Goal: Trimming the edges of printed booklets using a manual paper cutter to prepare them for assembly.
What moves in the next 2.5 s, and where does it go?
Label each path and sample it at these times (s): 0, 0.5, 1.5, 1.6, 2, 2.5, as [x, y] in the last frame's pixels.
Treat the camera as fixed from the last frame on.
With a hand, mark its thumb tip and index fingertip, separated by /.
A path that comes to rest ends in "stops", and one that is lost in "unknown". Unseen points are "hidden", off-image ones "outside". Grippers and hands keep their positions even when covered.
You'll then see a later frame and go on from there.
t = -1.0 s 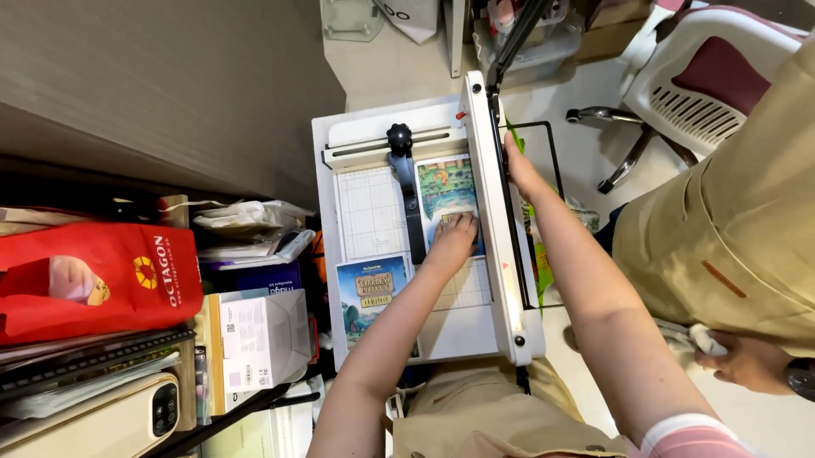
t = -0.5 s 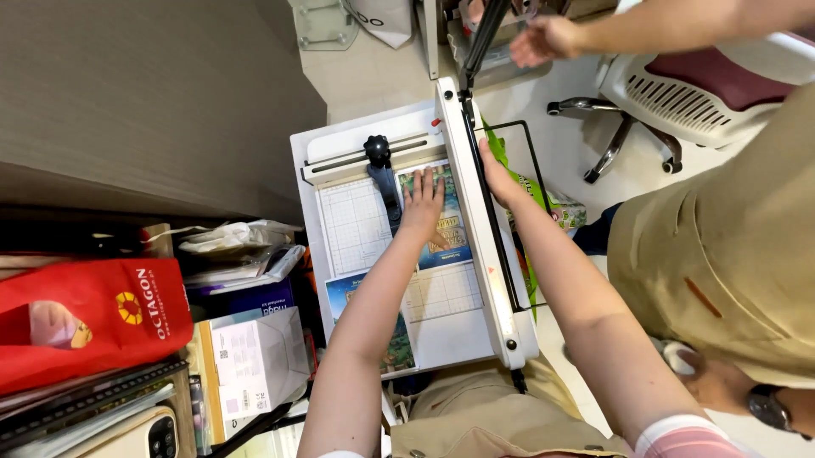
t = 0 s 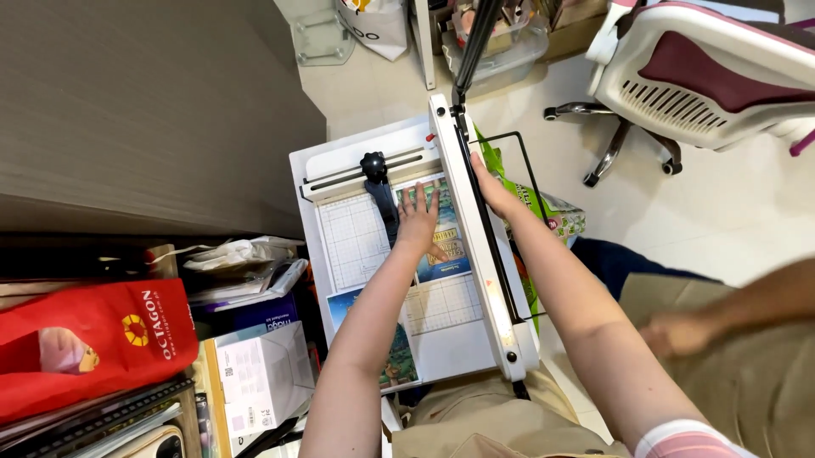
left hand: [445, 260]/[434, 191] [436, 262]/[445, 198] [414, 256]/[450, 200] stops
right hand: [462, 137]/[465, 161] [467, 135]/[466, 154] [499, 209]/[498, 223] [499, 213]/[499, 229] [493, 221]/[498, 231] [506, 233]/[495, 242]

